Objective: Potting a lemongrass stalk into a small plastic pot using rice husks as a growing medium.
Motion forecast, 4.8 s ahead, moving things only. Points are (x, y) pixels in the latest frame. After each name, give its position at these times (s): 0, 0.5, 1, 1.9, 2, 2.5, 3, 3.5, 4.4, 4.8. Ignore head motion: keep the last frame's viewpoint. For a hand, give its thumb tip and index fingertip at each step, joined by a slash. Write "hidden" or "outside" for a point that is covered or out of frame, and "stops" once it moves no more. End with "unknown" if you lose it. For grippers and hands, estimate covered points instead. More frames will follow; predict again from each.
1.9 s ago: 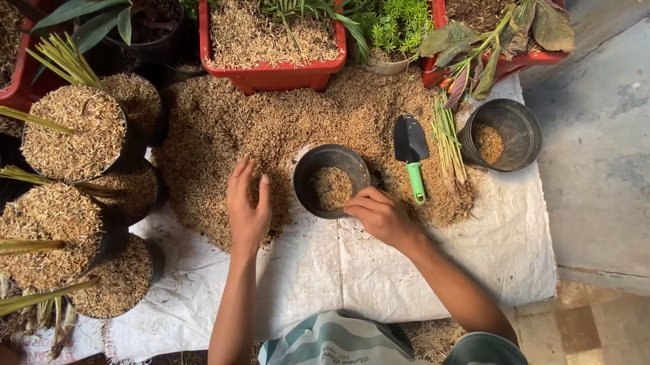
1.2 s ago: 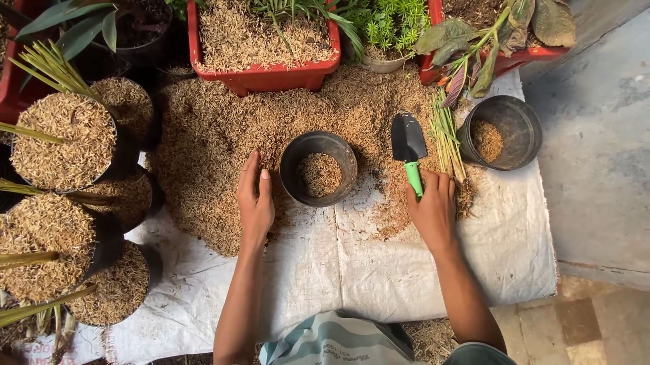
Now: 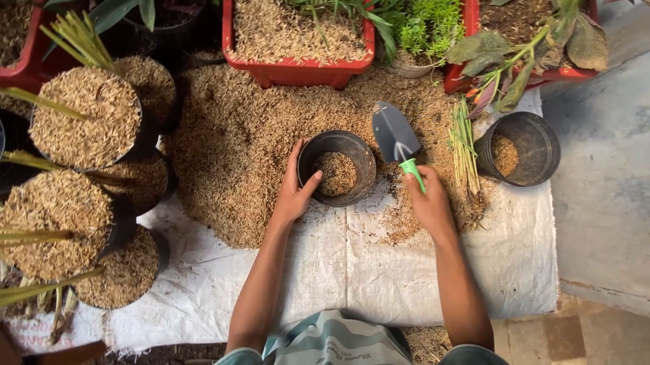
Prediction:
small black plastic pot: (336, 168) (336, 169) (328, 161) (334, 154) stops
black trowel with green handle: (401, 145) (405, 150) (445, 142) (412, 142) (400, 143) (399, 139) (396, 149) (438, 143) (379, 149) (380, 156)
left hand: (319, 173)/(300, 141) (311, 169)/(303, 141) (298, 165)/(290, 140) (299, 154)/(298, 132) (299, 155)/(298, 133) (299, 155)/(296, 134) (297, 159)/(300, 138) (296, 160)/(294, 134) stops
right hand: (411, 181)/(412, 173) (417, 181)/(420, 175) (440, 181)/(452, 168) (413, 179)/(407, 166) (405, 184)/(399, 168) (406, 185)/(410, 165) (399, 187)/(406, 171) (426, 183)/(439, 169) (395, 196)/(396, 176) (389, 191)/(394, 173)

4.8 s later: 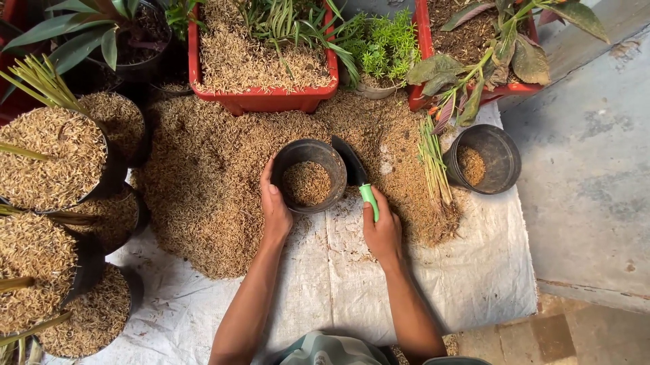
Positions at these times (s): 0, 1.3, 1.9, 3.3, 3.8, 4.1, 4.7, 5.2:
black trowel with green handle: (356, 173) (384, 164) (367, 157) (389, 159) (344, 168) (366, 160) (387, 157) (394, 159)
right hand: (367, 207)/(371, 189) (384, 193)/(378, 183) (372, 200)/(377, 182) (393, 195)/(389, 182) (362, 214)/(362, 192) (371, 208)/(378, 186) (383, 200)/(395, 181) (386, 197)/(393, 184)

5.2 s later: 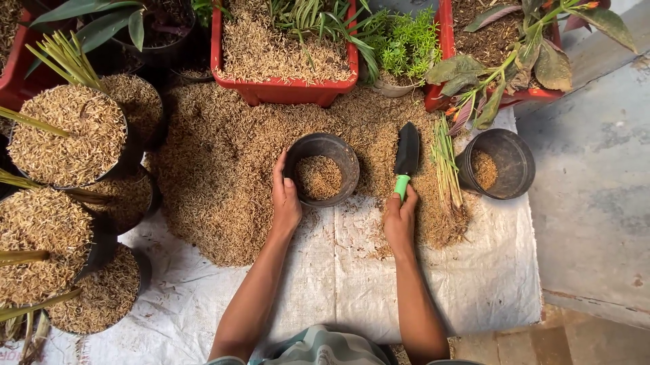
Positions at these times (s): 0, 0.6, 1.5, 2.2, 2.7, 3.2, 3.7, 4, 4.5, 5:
black trowel with green handle: (406, 159) (374, 158) (367, 162) (407, 160) (400, 162) (359, 162) (363, 165) (376, 163) (408, 158) (402, 165)
right hand: (396, 196)/(403, 184) (386, 202)/(378, 183) (380, 202)/(383, 184) (397, 198)/(405, 185) (402, 192)/(394, 180) (375, 206)/(373, 186) (375, 203)/(377, 190) (384, 202)/(391, 185) (406, 199)/(417, 183) (397, 196)/(395, 188)

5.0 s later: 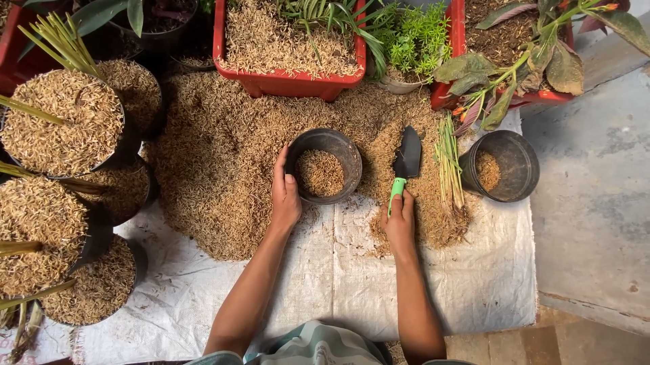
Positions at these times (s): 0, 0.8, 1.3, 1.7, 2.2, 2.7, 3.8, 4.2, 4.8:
small black plastic pot: (323, 165) (322, 167) (321, 167) (320, 168) (320, 167) (320, 168) (317, 170) (319, 169) (290, 200)
black trowel with green handle: (405, 164) (372, 157) (359, 176) (368, 123) (359, 138) (338, 148) (337, 159) (359, 148) (369, 169)
left hand: (286, 175)/(285, 147) (286, 176)/(285, 148) (287, 176)/(285, 148) (285, 177)/(284, 148) (286, 177)/(285, 148) (287, 178)/(286, 148) (304, 177)/(285, 149) (302, 185)/(284, 149) (268, 222)/(254, 175)
right hand: (399, 195)/(397, 188) (370, 206)/(376, 186) (360, 203)/(352, 205) (361, 152)/(342, 158) (333, 163)/(330, 154) (336, 143)/(323, 137) (331, 158)/(328, 160) (346, 165)/(339, 164) (374, 197)/(376, 184)

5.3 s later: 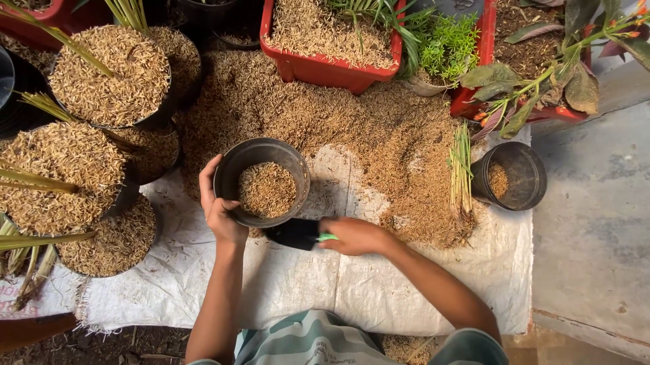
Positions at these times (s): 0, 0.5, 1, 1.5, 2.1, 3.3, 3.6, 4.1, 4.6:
small black plastic pot: (261, 182) (247, 185) (264, 191) (259, 186) (243, 158) (258, 184) (231, 183) (213, 199) (216, 205)
black trowel with green handle: (302, 234) (316, 185) (330, 140) (369, 149) (262, 239) (369, 140) (306, 201) hidden hidden
left hand: (234, 208)/(217, 158) (219, 209)/(200, 158) (238, 212)/(224, 164) (232, 206)/(216, 158) (214, 180)/(195, 126) (230, 201)/(216, 154) (199, 203)/(182, 150) (182, 220)/(161, 168) (188, 228)/(164, 176)
right hand: (320, 247)/(323, 239) (265, 177)/(271, 178) (335, 147)/(334, 156) (388, 175)/(388, 171) (283, 251)/(286, 240) (388, 157)/(381, 165) (324, 212)/(324, 209) (244, 180)/(250, 175) (237, 151)/(245, 154)

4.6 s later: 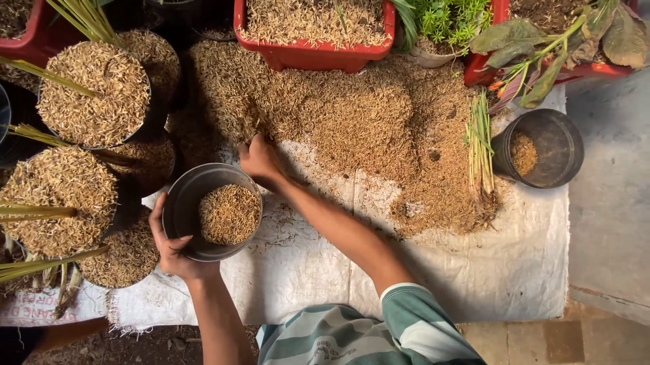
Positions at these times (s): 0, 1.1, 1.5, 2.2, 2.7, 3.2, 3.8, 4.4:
small black plastic pot: (212, 212) (259, 193) (262, 193) (266, 197) (293, 195) (262, 208) (287, 199) (324, 176)
black trowel with green handle: hidden (356, 118) (395, 123) (370, 172) (414, 103) (289, 139) (316, 138) (392, 124)
left hand: (185, 239)/(158, 189) (234, 215)/(216, 172) (237, 216)/(219, 173) (242, 220)/(223, 177) (271, 217)/(255, 173) (238, 238)/(216, 191) (266, 218)/(247, 178) (301, 187)/(288, 153)
right hand: (235, 151)/(245, 152) (362, 138)/(353, 142) (403, 140)/(389, 147) (392, 189)/(393, 178) (434, 124)/(431, 126) (308, 166)/(305, 157) (334, 161)/(331, 154) (414, 156)/(406, 146)

